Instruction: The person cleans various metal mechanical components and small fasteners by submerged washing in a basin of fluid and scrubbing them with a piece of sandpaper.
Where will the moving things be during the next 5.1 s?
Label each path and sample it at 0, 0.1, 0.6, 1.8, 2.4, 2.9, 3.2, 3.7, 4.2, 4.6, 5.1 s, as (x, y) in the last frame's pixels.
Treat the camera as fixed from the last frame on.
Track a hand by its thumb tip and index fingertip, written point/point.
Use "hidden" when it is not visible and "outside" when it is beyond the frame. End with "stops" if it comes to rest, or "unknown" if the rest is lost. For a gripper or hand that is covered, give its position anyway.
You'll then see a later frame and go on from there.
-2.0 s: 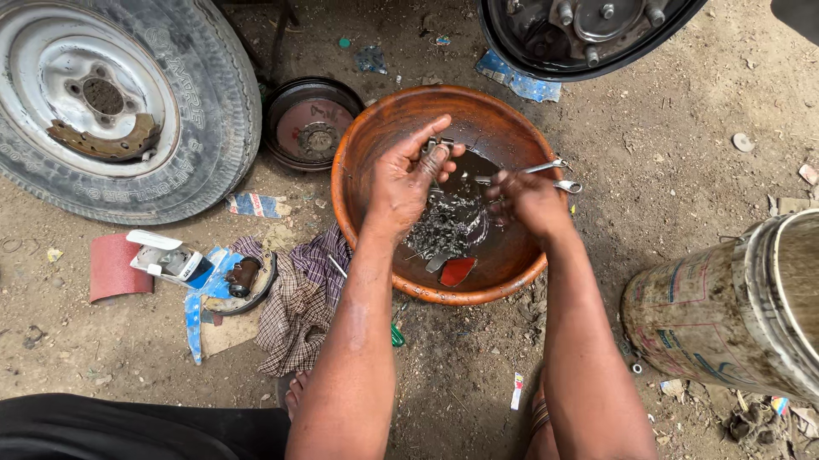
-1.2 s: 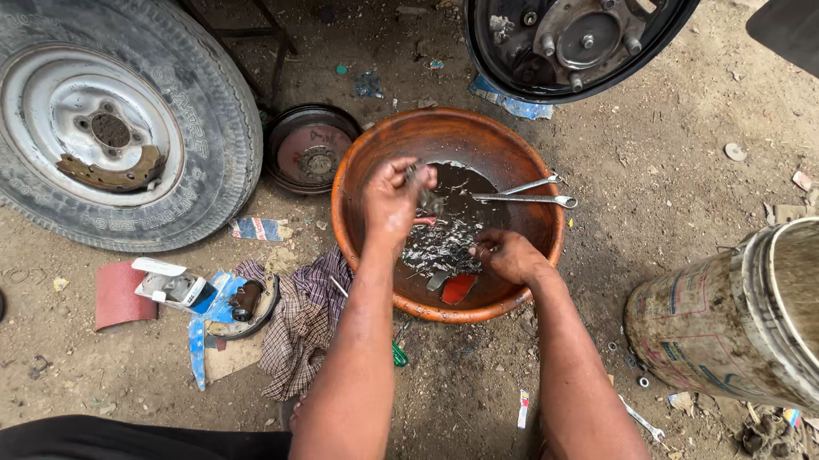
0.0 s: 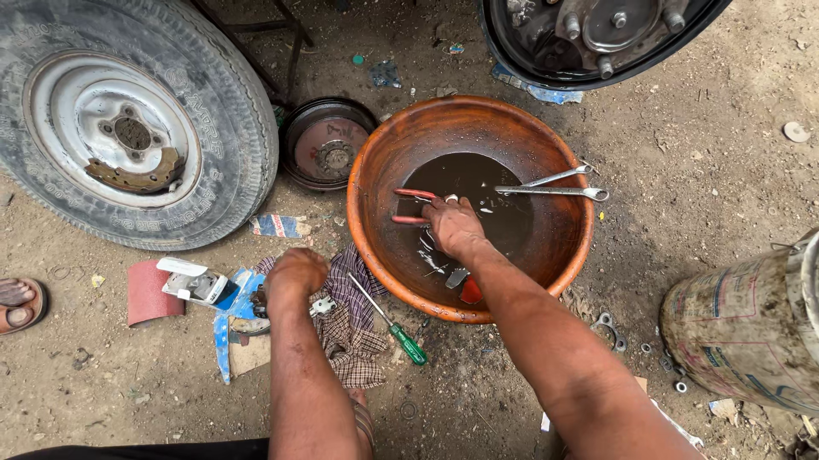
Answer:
silver metal brake adjuster bracket: (320, 307) (300, 314) stops
red-handled pliers: (422, 207) (427, 212) (466, 156) (465, 178) stops
bunch of small metal fasteners, pins and springs: hidden hidden hidden hidden hidden hidden hidden hidden (404, 233) (414, 229) (400, 215)
left hand: (330, 262)/(319, 267) (333, 231)/(326, 233) (403, 225)/(400, 223) (424, 233)/(413, 202) (433, 233)/(441, 196) (432, 240)/(441, 223) (434, 265)/(435, 251) (438, 260)/(438, 255) (400, 213)/(414, 219) (408, 207)/(423, 210) (388, 205)/(403, 191)
right hand: (438, 223)/(427, 211) (441, 222)/(432, 214) (453, 195)/(448, 170) (509, 219)/(508, 201) (466, 210)/(483, 188) (460, 248)/(442, 210) (478, 262)/(466, 236) (466, 268)/(465, 238) (465, 234)/(456, 228) (441, 203)/(443, 193) (432, 248)/(425, 237)

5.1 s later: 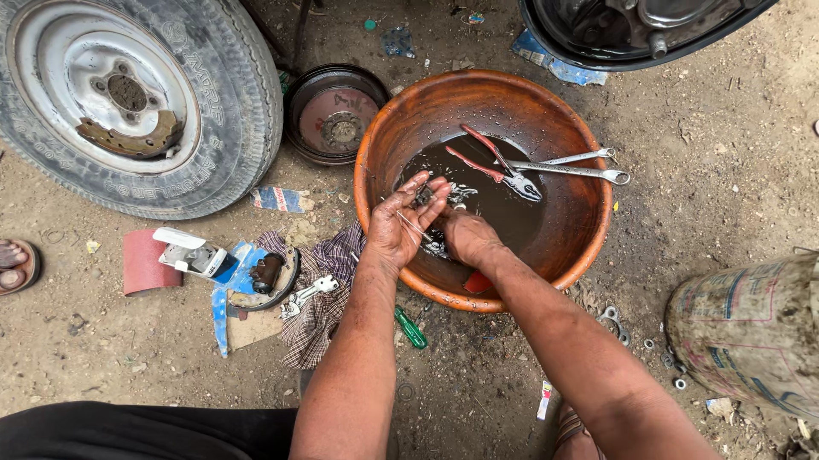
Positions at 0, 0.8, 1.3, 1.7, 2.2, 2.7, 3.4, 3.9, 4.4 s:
bunch of small metal fasteners, pins and springs: (421, 202) (435, 221) (446, 221) (419, 229) (416, 223) (409, 220) (418, 223) stops
left hand: (410, 190)/(425, 176) (414, 215)/(421, 198) (418, 207)/(442, 200) (403, 213)/(436, 180) (392, 206)/(434, 180) (387, 206)/(425, 177) (403, 203)/(432, 184) (409, 194)/(435, 198) (406, 195)/(427, 194)
right hand: (452, 236)/(445, 224) (479, 221)/(461, 214) (519, 178)/(457, 174) (468, 234)/(504, 201) (453, 210)/(478, 161) (435, 207)/(447, 181) (488, 200)/(485, 188) (482, 214)/(494, 181) (502, 252)/(503, 245)

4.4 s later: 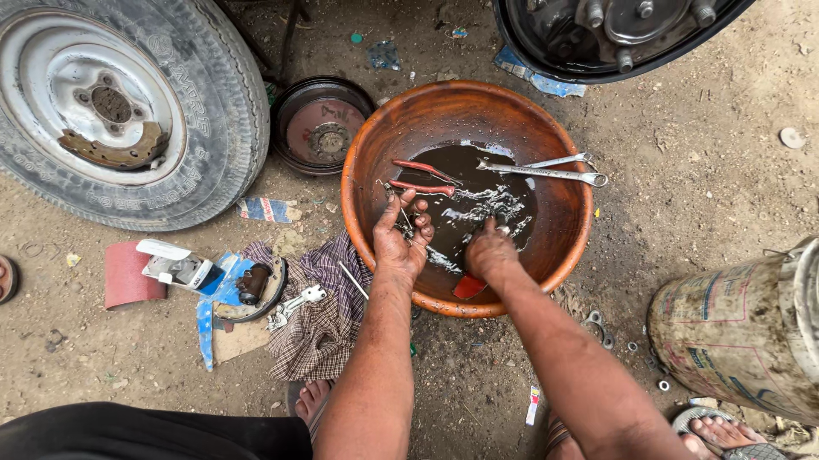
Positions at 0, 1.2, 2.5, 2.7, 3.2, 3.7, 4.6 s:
large silver combination wrench: (544, 172) (544, 172) (495, 193) (518, 184) (556, 227) stops
slim silver combination wrench: (553, 162) (553, 162) (575, 181) (566, 184) stops
bunch of small metal fasteners, pins and springs: (407, 220) (407, 215) (414, 216) (414, 211) (417, 210) (379, 225) (379, 232)
left hand: (390, 196)/(411, 195) (387, 196)/(408, 194) (396, 194)/(416, 187) (400, 192)/(415, 190) (388, 188)/(414, 193) (362, 190)/(378, 209) (371, 196)/(374, 219)
right hand: (483, 250)/(483, 244) (447, 204)/(437, 183) (506, 209)/(489, 184) (509, 202)/(488, 183) (481, 229)/(485, 210) (477, 244)/(477, 240) (463, 233)/(457, 222)

